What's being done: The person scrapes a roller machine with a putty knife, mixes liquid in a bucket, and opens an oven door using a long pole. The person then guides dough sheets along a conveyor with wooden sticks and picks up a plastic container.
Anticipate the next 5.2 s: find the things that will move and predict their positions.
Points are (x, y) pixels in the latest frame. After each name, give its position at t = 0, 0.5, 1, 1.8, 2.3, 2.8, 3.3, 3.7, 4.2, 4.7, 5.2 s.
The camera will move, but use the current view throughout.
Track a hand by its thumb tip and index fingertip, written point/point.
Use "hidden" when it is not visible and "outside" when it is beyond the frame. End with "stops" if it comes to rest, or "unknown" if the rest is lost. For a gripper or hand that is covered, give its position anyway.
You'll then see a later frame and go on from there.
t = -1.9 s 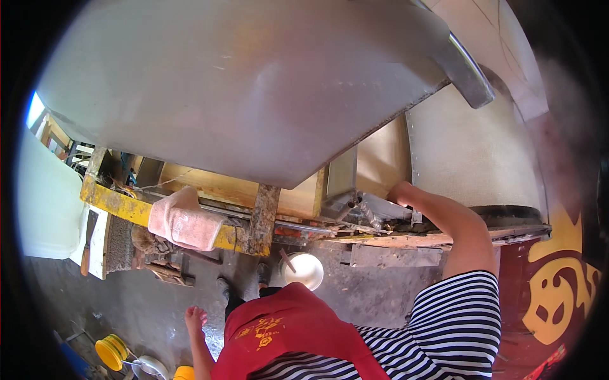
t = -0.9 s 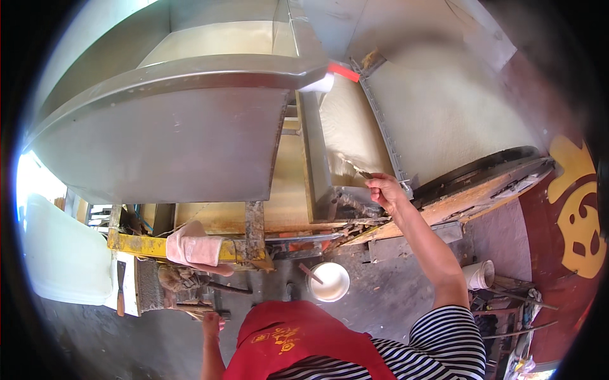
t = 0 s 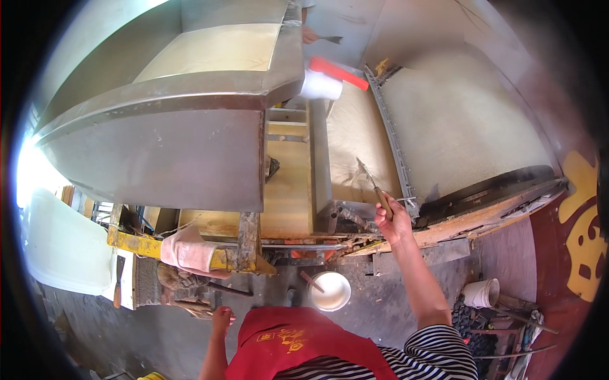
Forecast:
putty knife with wooden handle: (378, 190) (385, 184) (389, 169) (393, 180) (404, 222) (368, 295) (334, 291) (338, 291) (346, 292) (368, 235) (363, 245)
left hand: (230, 312)/(230, 311) (272, 300)/(268, 296) (379, 197)/(396, 175) (360, 159)/(358, 157) (365, 209)/(354, 198) (344, 285)/(347, 281) (327, 296)/(327, 293) (326, 296)/(325, 294) (310, 299)/(310, 297) (230, 298)/(221, 291) (126, 232)/(109, 225)
right hand: (391, 197)/(383, 194) (394, 195)/(384, 194) (397, 189)/(387, 193) (403, 196)/(395, 199) (413, 237)/(403, 240) (372, 307)/(365, 304) (332, 298)/(338, 292) (329, 297)/(333, 293) (347, 304)/(349, 296) (377, 248)/(372, 236) (348, 287)/(354, 277)

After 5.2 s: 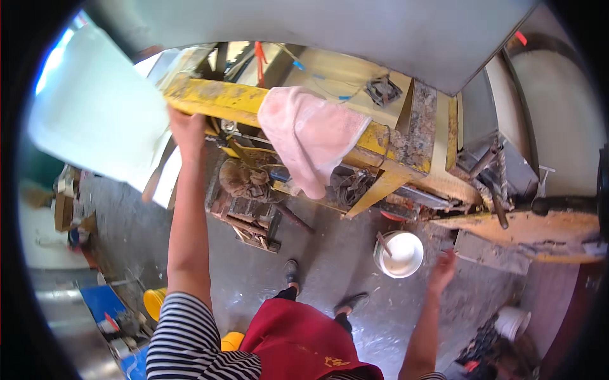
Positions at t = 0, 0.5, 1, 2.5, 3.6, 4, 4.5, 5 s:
long wooden pole with rag-wrapped end: (273, 202) (260, 203) (327, 280) (453, 202) (466, 164) (455, 137) (461, 147) (444, 176)
left hand: (204, 101)/(181, 90) (274, 203)/(267, 198) (339, 283)/(343, 282) (354, 152)/(364, 149) (364, 161)/(371, 157) (355, 163)/(365, 158) (356, 158)/(369, 153) (358, 159)/(373, 155)
right hand: (440, 257)/(450, 249) (321, 276)/(325, 270) (369, 338)/(377, 328) (444, 219)/(443, 221) (470, 167)/(469, 172) (456, 132)/(456, 136) (463, 142)/(463, 145) (462, 156)/(460, 155)

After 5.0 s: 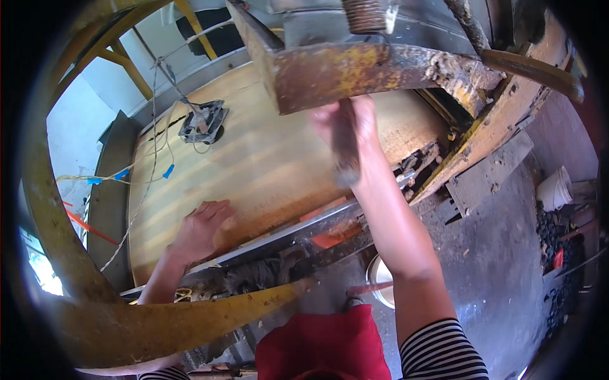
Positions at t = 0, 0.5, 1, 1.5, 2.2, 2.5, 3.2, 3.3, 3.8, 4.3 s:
long wooden pole with rag-wrapped end: (345, 141) (364, 192) (417, 265) (391, 327) (245, 349) (243, 335) stops
left hand: (220, 235)/(231, 213) (175, 255)/(163, 239) outside (415, 337)/(410, 320) (272, 357)/(257, 347) (226, 318)/(215, 317) outside outside outside unknown
right hand: (339, 81)/(335, 84) (357, 130)/(351, 135) (401, 336)/(404, 319) outside outside outside (416, 357)/(408, 352) (413, 346)/(405, 342) outside outside

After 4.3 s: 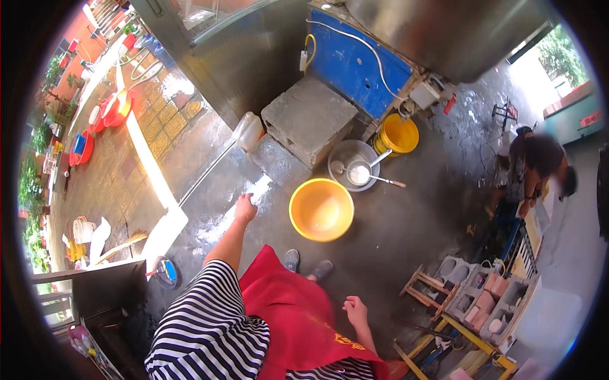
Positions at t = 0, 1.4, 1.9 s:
translucent plastic container: (247, 131) (239, 139) (286, 197)
left hand: (254, 206)/(251, 195) (236, 142)/(237, 138) (269, 208)/(282, 204)
right hand: (348, 303)/(350, 299) (272, 240)/(277, 241) (279, 224)/(295, 219)

